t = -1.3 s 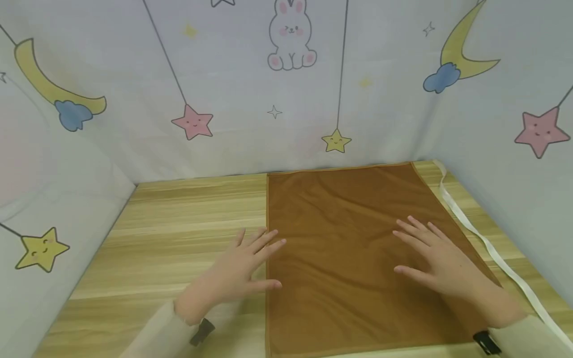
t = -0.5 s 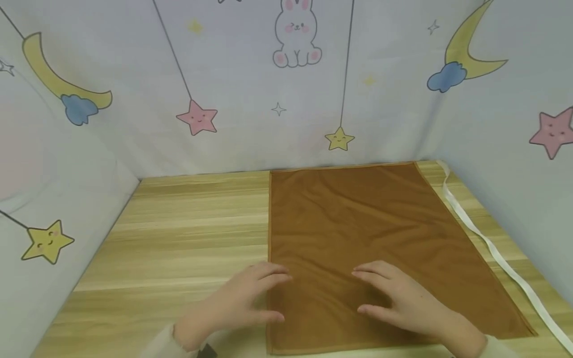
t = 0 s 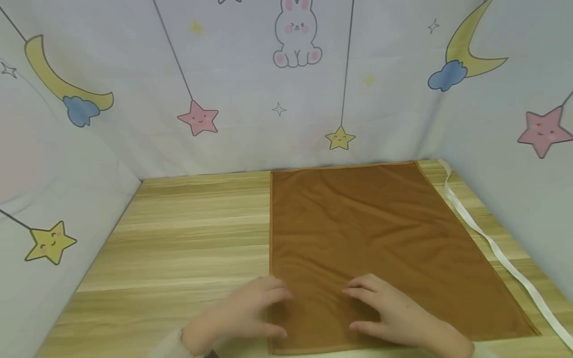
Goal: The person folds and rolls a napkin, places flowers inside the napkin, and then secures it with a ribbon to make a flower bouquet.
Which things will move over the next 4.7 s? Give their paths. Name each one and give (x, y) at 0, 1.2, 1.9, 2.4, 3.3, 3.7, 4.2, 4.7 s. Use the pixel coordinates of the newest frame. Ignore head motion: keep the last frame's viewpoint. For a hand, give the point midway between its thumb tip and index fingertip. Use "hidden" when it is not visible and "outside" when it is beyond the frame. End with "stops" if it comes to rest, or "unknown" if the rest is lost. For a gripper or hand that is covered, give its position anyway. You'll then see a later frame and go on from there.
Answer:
brown satin napkin: (371, 244) (371, 244) (371, 242) (371, 241) (374, 241) (378, 240) (382, 239) (387, 237)
left hand: (286, 313) (275, 342) (271, 331) (275, 323) (292, 279) (299, 264) (314, 245) (329, 226)
right hand: (340, 306) (341, 325) (341, 327) (343, 330) (349, 329) (360, 324) (369, 311) (375, 296)

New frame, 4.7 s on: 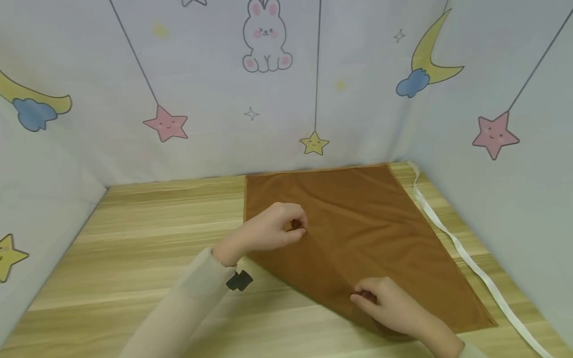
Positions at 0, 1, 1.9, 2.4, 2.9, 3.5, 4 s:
brown satin napkin: (356, 239) (366, 236) (371, 228) (374, 227) (376, 226) (374, 221) (374, 218)
left hand: (298, 230) (337, 192) (362, 172) (373, 167) stops
right hand: (345, 297) (370, 261) (388, 236) (396, 228) (399, 220) (399, 210) (400, 208)

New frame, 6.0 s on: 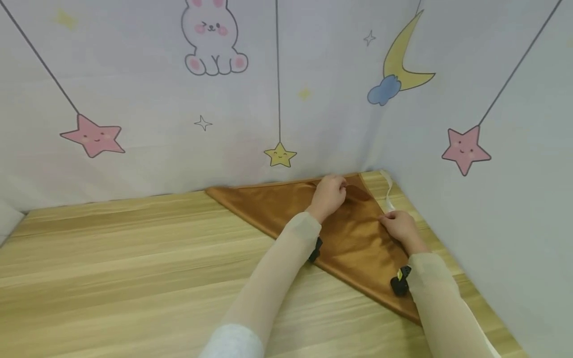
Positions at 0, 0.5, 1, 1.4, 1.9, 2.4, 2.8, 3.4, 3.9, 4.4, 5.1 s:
left hand: (340, 186) (342, 184) (345, 191) (345, 198) (336, 220) (329, 256) (326, 266) (324, 269) (325, 269) (325, 268) (328, 263)
right hand: (374, 219) (374, 218) (373, 218) (374, 216) (376, 217) (378, 219) (374, 217) (364, 195) (360, 185) (369, 178) (382, 194)

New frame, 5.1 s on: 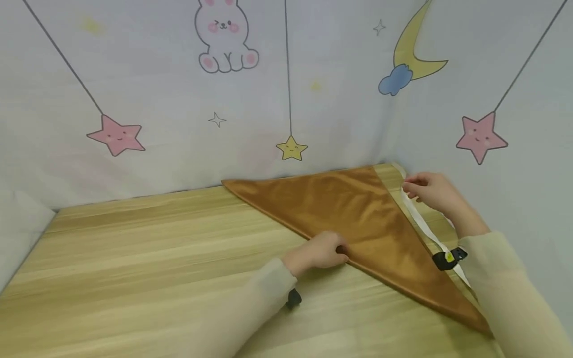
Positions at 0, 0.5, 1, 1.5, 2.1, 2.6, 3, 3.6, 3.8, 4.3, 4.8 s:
left hand: (342, 253) (342, 250) (342, 252) (348, 258) (393, 286) (421, 310) (423, 310) (395, 286) (379, 277) (340, 257) (305, 235)
right hand: (395, 184) (409, 233) (437, 288) (450, 305) (456, 320) (455, 319) (451, 316) stops

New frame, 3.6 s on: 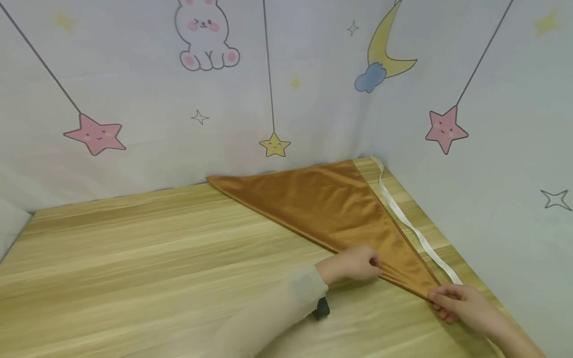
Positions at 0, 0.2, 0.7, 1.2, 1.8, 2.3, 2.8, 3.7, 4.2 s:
left hand: (374, 270) (359, 263) (322, 247) (290, 228) (264, 210) (244, 201) (228, 193) (211, 188) (239, 189)

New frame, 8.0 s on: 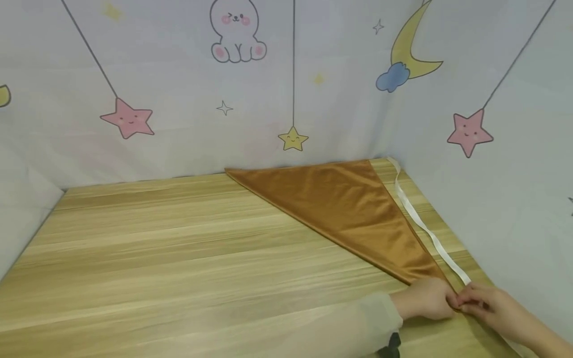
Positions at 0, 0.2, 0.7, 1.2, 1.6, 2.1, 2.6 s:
right hand: (449, 305) (449, 302) (445, 298) (442, 300) (440, 296) (436, 291) (434, 291)

